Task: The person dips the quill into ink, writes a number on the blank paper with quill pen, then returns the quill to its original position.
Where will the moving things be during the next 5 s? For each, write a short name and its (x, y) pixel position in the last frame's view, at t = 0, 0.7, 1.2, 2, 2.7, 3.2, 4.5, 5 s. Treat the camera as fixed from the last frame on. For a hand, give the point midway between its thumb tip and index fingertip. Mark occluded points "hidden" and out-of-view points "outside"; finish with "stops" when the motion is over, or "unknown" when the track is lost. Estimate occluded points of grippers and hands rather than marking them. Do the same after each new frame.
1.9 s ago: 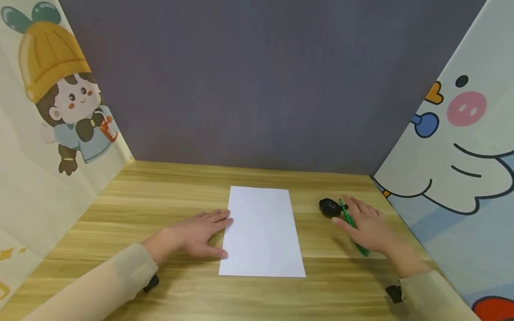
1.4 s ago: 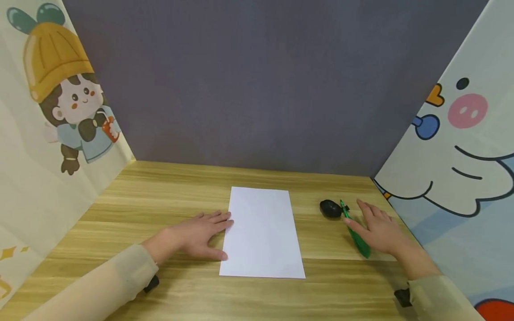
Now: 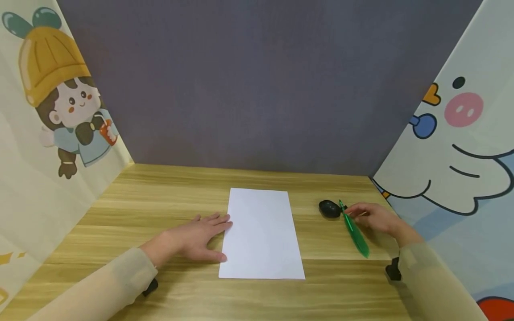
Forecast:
green feather quill pen: (353, 228) (353, 229) (352, 231) (354, 224) (371, 216) (372, 199) (360, 194) (358, 193)
right hand: (354, 218) (352, 221) (352, 221) (358, 214) (358, 209) (357, 202) (350, 200) (349, 200)

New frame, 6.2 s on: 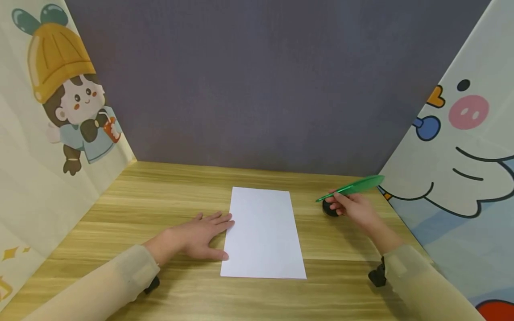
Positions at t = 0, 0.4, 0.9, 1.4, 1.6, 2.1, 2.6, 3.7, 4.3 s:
green feather quill pen: (350, 188) (338, 184) (318, 181) (308, 180) (306, 180) (299, 180) (291, 182) stops
right hand: (335, 193) (324, 190) (304, 187) (296, 185) (294, 185) (288, 185) (281, 187) stops

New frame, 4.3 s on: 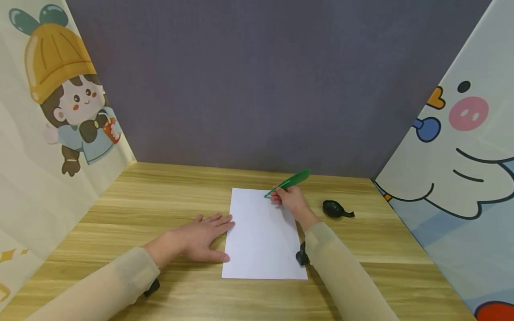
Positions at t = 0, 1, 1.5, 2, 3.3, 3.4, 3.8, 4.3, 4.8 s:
right hand: (278, 189) (277, 190) (276, 191) (275, 192) (272, 194) stops

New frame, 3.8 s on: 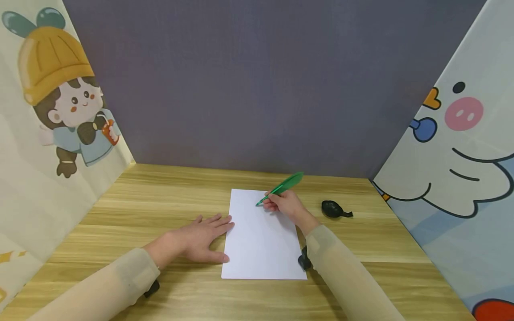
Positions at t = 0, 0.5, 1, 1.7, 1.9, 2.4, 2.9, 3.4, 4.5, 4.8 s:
green feather quill pen: (280, 188) (280, 189) (279, 191) (278, 192) (278, 192) (277, 194) (276, 195) (275, 197) (273, 201) (273, 203)
right hand: (269, 196) (269, 197) (268, 198) (267, 200) (267, 201) (266, 202) (265, 204) (264, 207) (263, 213) (263, 214)

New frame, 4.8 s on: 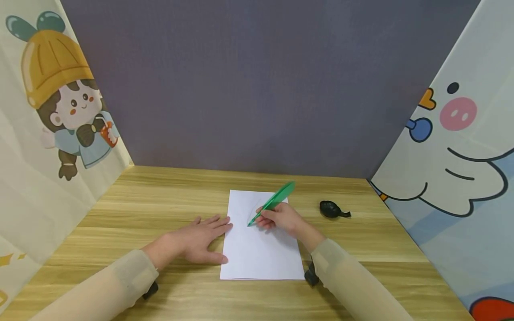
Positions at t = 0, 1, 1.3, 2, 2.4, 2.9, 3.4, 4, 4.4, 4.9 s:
green feather quill pen: (271, 203) (271, 208) (272, 209) (275, 212) (277, 215) (281, 217) (285, 218) (291, 218) (294, 216) (298, 215)
right hand: (261, 215) (262, 220) (262, 222) (265, 226) (268, 229) (272, 231) (275, 232) (281, 232) (285, 232) (289, 229)

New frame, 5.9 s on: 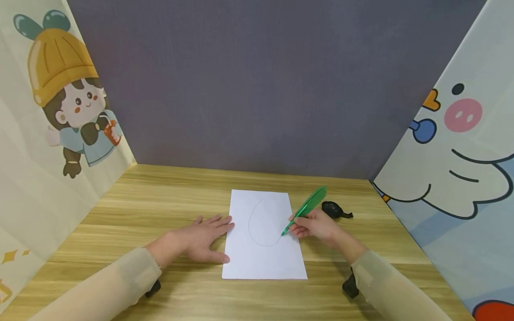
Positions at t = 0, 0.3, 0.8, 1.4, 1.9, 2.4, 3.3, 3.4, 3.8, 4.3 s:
green feather quill pen: (304, 210) (305, 208) (306, 205) (306, 202) (304, 199) (302, 198) (299, 196) stops
right hand: (294, 223) (295, 221) (296, 216) (295, 212) (294, 209) (292, 207) (288, 206) stops

